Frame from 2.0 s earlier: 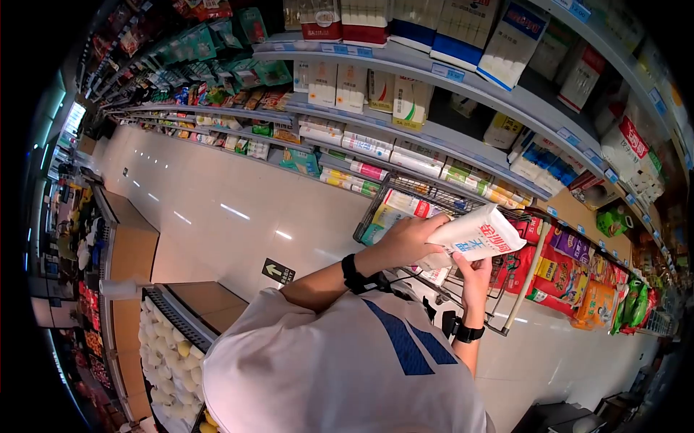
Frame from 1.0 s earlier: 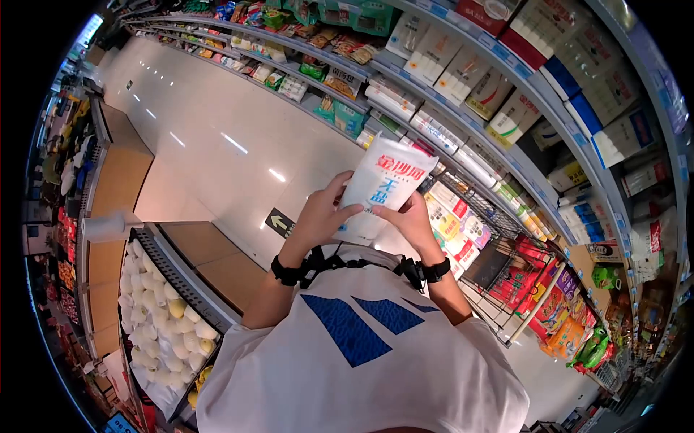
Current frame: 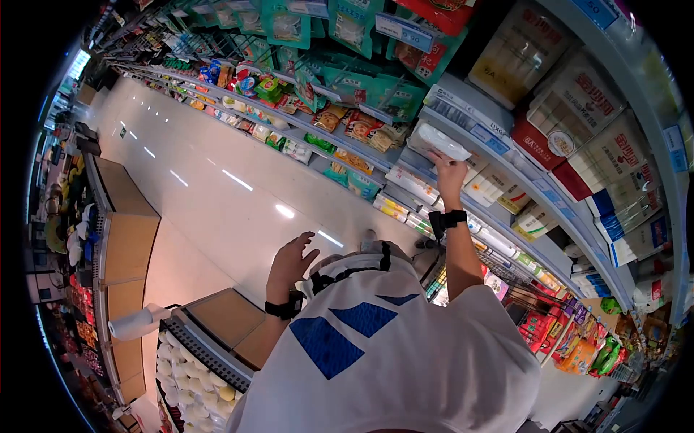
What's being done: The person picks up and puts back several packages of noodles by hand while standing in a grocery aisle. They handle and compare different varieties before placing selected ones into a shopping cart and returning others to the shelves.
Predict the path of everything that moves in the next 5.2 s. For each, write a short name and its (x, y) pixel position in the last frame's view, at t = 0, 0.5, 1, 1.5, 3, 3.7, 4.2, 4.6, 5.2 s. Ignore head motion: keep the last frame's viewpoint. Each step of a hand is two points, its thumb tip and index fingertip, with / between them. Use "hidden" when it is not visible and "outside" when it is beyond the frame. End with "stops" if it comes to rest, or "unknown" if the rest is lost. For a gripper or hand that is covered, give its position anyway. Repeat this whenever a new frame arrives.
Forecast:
yellow egg noodle pack: (463, 288) (463, 288) (463, 288) (463, 288) (463, 288) (469, 283) (463, 283) (475, 306) (446, 368)
yellow egg noodle pack: hidden hidden hidden hidden hidden hidden hidden (459, 305) (459, 322)
left hand: (317, 249)/(312, 233) (326, 198)/(326, 182) (297, 177)/(306, 165) (308, 199)/(323, 187) (434, 280)/(435, 271) (394, 315)/(384, 311) (394, 323)/(386, 318) (389, 319)/(387, 310) (413, 311)/(426, 316)
right hand: (434, 150)/(442, 144) (440, 140)/(450, 135) (433, 145)/(446, 141) (371, 273)/(384, 271) (474, 313)/(484, 319) (473, 288)/(477, 289) (461, 283)/(466, 279) (465, 308)/(476, 309) (472, 378)/(474, 364)

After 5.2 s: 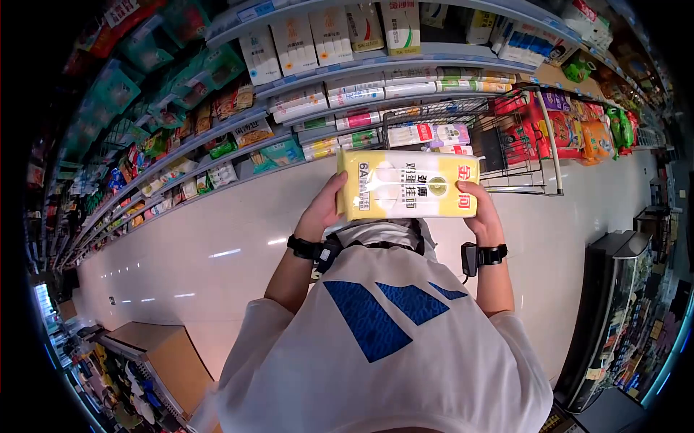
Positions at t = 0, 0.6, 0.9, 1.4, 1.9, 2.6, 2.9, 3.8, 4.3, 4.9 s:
yellow egg noodle pack: (409, 184) (422, 161) (423, 183) (463, 184) (483, 188) (519, 189) (525, 194) (527, 213) (520, 213) (516, 212)
yellow egg noodle pack: (407, 153) (385, 150) (388, 171) (411, 185) (406, 203) (392, 219) (367, 292) (429, 247) (436, 253) (454, 249)
left hand: (336, 169)/(360, 167) (376, 219)/(363, 168) (370, 203)/(383, 184) (434, 205)/(421, 184) (419, 221)/(400, 207) (416, 250)/(389, 236) (426, 287)/(379, 266) (450, 267)/(423, 244) (446, 268)/(423, 247) (462, 264)/(442, 242)
right hand: (462, 181)/(453, 170) (438, 164)/(425, 145) (431, 183)/(419, 167) (467, 174)/(454, 159) (486, 170)/(471, 163) (523, 177)/(507, 166) (533, 180)/(514, 168) (537, 201)/(518, 188) (529, 201)/(511, 190) (515, 205)/(500, 195)

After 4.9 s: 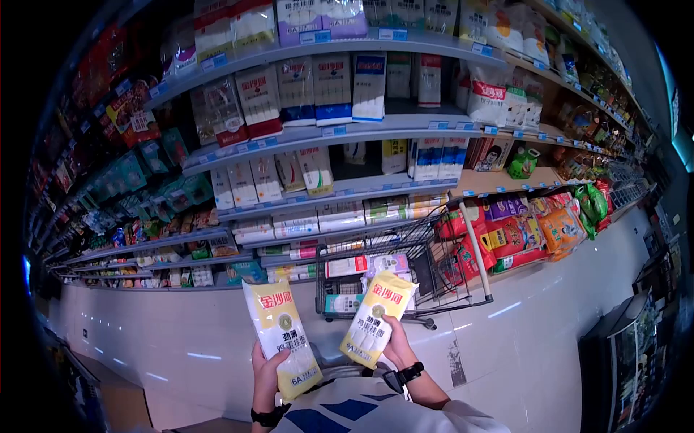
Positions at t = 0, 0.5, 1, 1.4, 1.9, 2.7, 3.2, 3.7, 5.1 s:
yellow egg noodle pack: (377, 319) (385, 311) (430, 288) (473, 279) (517, 210) (508, 16) (476, 18) (478, 10) (478, 10)
yellow egg noodle pack: (283, 337) (295, 314) (345, 255) (403, 249) (429, 262) (406, 276) (454, 282) (469, 250) (466, 8)
left hand: (287, 349)/(276, 330) (292, 328)/(284, 313) (321, 261)/(341, 256) (394, 262)/(411, 249) (447, 274)/(437, 253) (421, 282)/(421, 274) (475, 274)/(458, 274) (501, 247)/(466, 247) (504, 267)/(493, 266)
right hand: (385, 314)/(375, 307) (397, 306)/(391, 302) (451, 285)/(440, 280) (485, 275)/(474, 269) (525, 204)/(519, 202) (519, 12)/(513, 7) (486, 17)/(483, 14) (539, 86)/(522, 70) (470, 6)/(468, 4)

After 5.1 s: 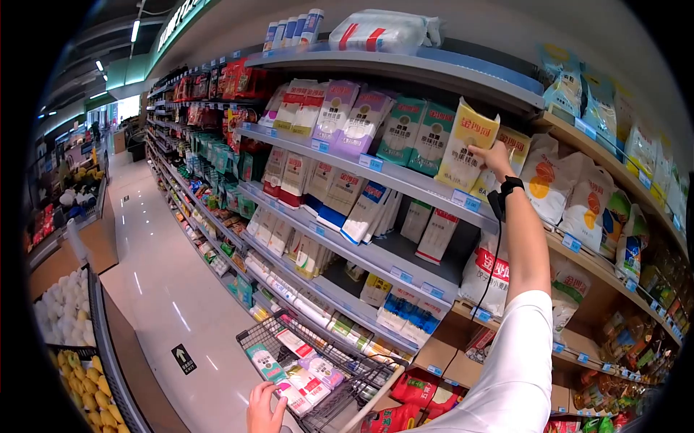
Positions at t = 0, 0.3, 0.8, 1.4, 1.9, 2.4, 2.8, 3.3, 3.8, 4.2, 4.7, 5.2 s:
teal noodle pack: (266, 363) (266, 363) (266, 363) (266, 363) (266, 363) (262, 366) (262, 374) (272, 372) (258, 376) (234, 395) (243, 369) (265, 333)
teal noodle pack: hidden hidden hidden hidden hidden hidden hidden hidden (258, 355) (236, 353) (207, 348) (234, 303)
left hand: (283, 397)/(278, 387) (299, 407)/(289, 394) (311, 414)/(304, 400) (309, 432)/(302, 419) (290, 400)/(291, 393) (279, 369)/(282, 368) (275, 371)/(277, 372) (272, 366)/(280, 361) (244, 370)/(249, 351) (214, 371)/(221, 364) (208, 344)/(225, 352) (226, 289)/(239, 297)
right hand: (470, 143)/(474, 143) (474, 149)/(486, 151) (464, 203)/(462, 190) (342, 408)/(342, 402) (344, 407)/(346, 402) (351, 413)/(351, 408) (355, 416)/(356, 411) (354, 413)/(355, 410) (299, 400)/(319, 389) (215, 398)/(239, 387) (225, 366)/(236, 360) (261, 331)/(269, 328)

